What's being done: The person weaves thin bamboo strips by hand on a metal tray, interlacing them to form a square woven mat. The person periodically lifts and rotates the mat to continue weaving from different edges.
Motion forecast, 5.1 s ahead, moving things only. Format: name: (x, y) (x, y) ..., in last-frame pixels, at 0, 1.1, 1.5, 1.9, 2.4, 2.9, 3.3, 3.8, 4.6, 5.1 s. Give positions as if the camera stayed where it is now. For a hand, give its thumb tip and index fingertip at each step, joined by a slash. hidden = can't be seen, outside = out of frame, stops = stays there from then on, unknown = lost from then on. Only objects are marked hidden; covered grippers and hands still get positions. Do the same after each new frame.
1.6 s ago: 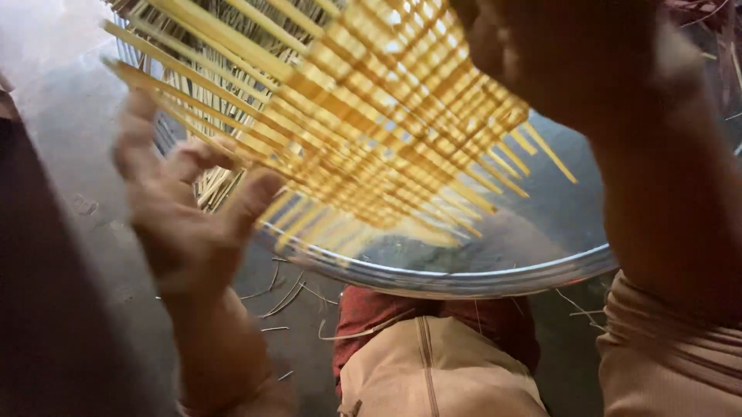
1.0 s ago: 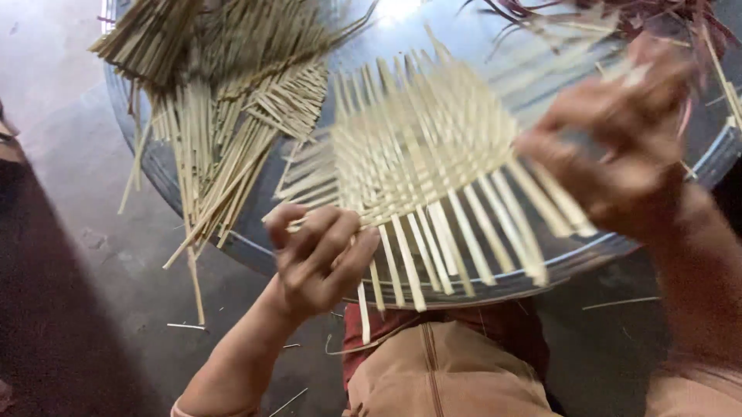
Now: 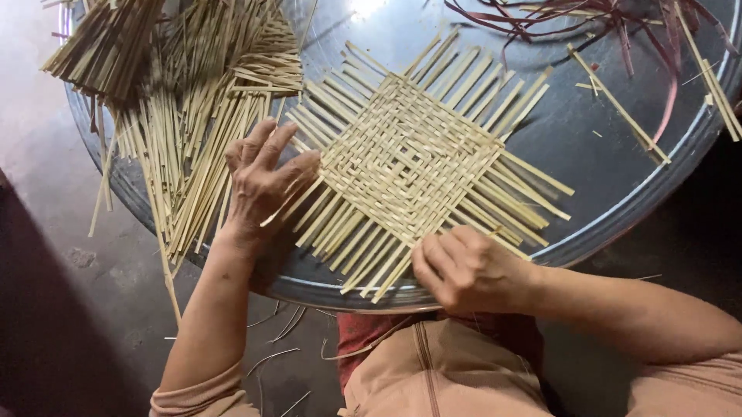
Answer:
square woven bamboo mat: (407, 160) (332, 157) (409, 176) (415, 182) (411, 187) (409, 189) (413, 187) (414, 188) (408, 182) (408, 179)
left hand: (312, 161)/(313, 161) (321, 249)/(335, 265) (312, 207)/(326, 203) (333, 165)/(335, 147) (326, 176)/(318, 171) (326, 175)/(322, 178) (325, 185)/(323, 184) (325, 191)/(326, 192) (323, 167)/(319, 172) (322, 163)/(318, 166)
right hand: (417, 266)/(420, 252) (368, 318)/(338, 270) (423, 204)/(391, 177) (451, 198)/(405, 184) (424, 213)/(404, 191) (321, 175)/(308, 153) (339, 154)/(330, 157) (344, 157)/(334, 154) (320, 131)/(311, 116) (313, 129)/(308, 110)

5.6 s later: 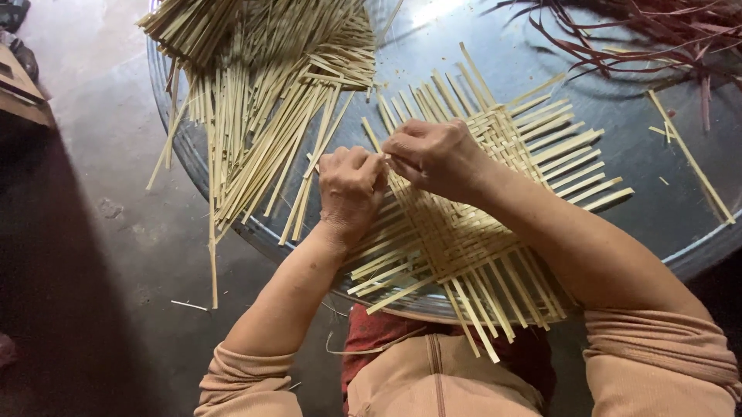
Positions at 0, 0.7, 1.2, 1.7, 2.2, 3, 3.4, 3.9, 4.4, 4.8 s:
left hand: (384, 165)/(377, 173) (390, 176)/(382, 171) (390, 177)/(384, 166) (390, 179)/(382, 174) (383, 181)/(379, 174) (379, 192)/(382, 167) (379, 191)/(388, 167) (382, 171)/(383, 171) (389, 111)/(408, 114) (440, 95)/(454, 92)
right hand: (387, 156)/(387, 155) (425, 146)/(427, 148) (417, 146)/(415, 145) (402, 157)/(406, 165) (397, 169)/(407, 178) (425, 188)/(433, 190) (510, 130)/(498, 122) (475, 136)/(470, 136) (485, 148)/(485, 144) (488, 142)/(487, 140)

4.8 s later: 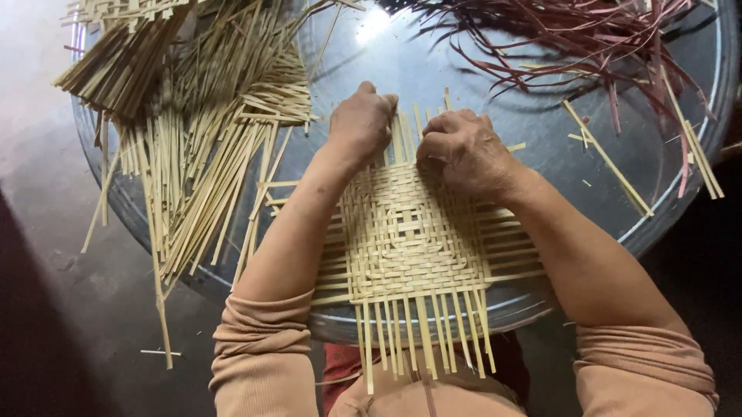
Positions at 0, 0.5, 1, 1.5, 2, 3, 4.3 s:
left hand: (377, 119)/(390, 113) (382, 112)/(386, 102) (378, 102)/(381, 95) (382, 115)/(387, 112) (394, 116)/(396, 83) (377, 152)/(365, 164) (373, 161)/(360, 172)
right hand: (426, 160)/(424, 159) (434, 158)/(423, 158) (419, 152)/(409, 147) (433, 155)/(412, 146) (419, 154)/(412, 146) (393, 164)/(393, 164) (403, 169)/(396, 161)

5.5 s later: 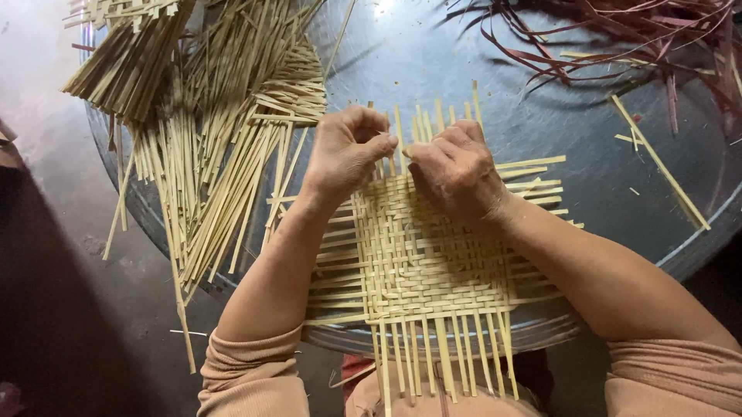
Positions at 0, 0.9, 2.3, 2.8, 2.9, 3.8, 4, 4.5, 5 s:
left hand: (396, 142)/(393, 126) (359, 168)/(331, 188) (375, 145)/(374, 147) (380, 176)/(373, 185) (374, 172)/(364, 180) (355, 184)/(353, 192) (353, 184)/(352, 192) (368, 169)/(361, 173) (400, 191)/(391, 189)
right hand: (411, 160)/(409, 157) (402, 183)/(401, 182) (384, 173)/(390, 174) (388, 173)/(388, 174) (388, 180)/(390, 183) (377, 195)/(387, 187) (381, 198)/(386, 187) (410, 194)/(401, 185) (411, 196)/(405, 186)

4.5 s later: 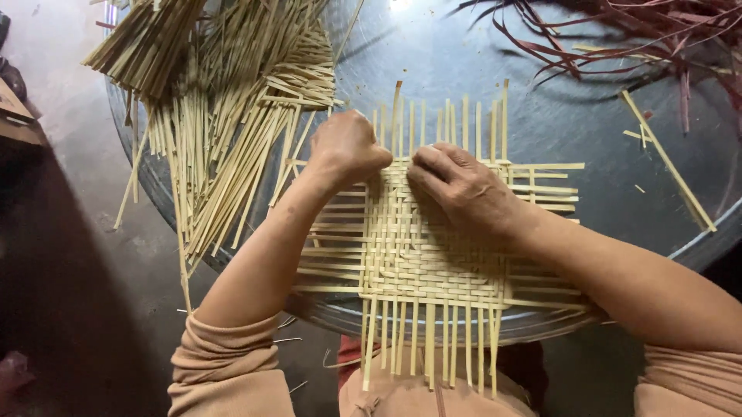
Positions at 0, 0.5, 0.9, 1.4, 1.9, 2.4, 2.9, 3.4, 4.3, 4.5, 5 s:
left hand: (374, 158)/(367, 162) (404, 182)/(397, 179) (371, 150)/(359, 161) (388, 157)/(373, 153) (388, 156)/(372, 161) (390, 158)/(376, 163) (389, 161)/(373, 166) (394, 169)/(377, 177) (377, 167)/(373, 176) (384, 170)/(381, 181) (388, 167)/(385, 172)

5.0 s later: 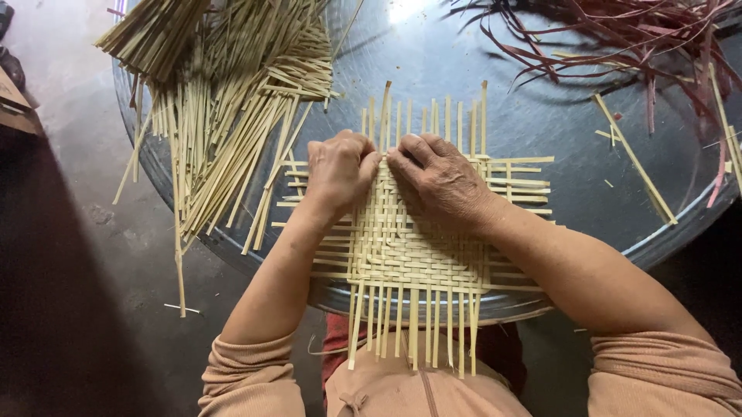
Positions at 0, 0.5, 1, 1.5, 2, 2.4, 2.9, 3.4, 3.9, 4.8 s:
left hand: (375, 154)/(372, 159) (379, 163)/(364, 157) (322, 149)/(309, 153) (337, 156)/(349, 147) (360, 164)/(371, 150) (357, 163)/(351, 157) (370, 155)/(360, 164) (363, 160)/(360, 166) (366, 157)/(361, 165) (362, 163)/(353, 157)
right hand: (396, 175)/(392, 159) (399, 174)/(394, 162) (411, 178)/(397, 156) (406, 169)/(390, 149) (392, 169)/(387, 156) (406, 175)/(382, 157) (401, 170)/(394, 160) (409, 172)/(406, 153) (412, 169)/(404, 153) (399, 174)/(392, 156)

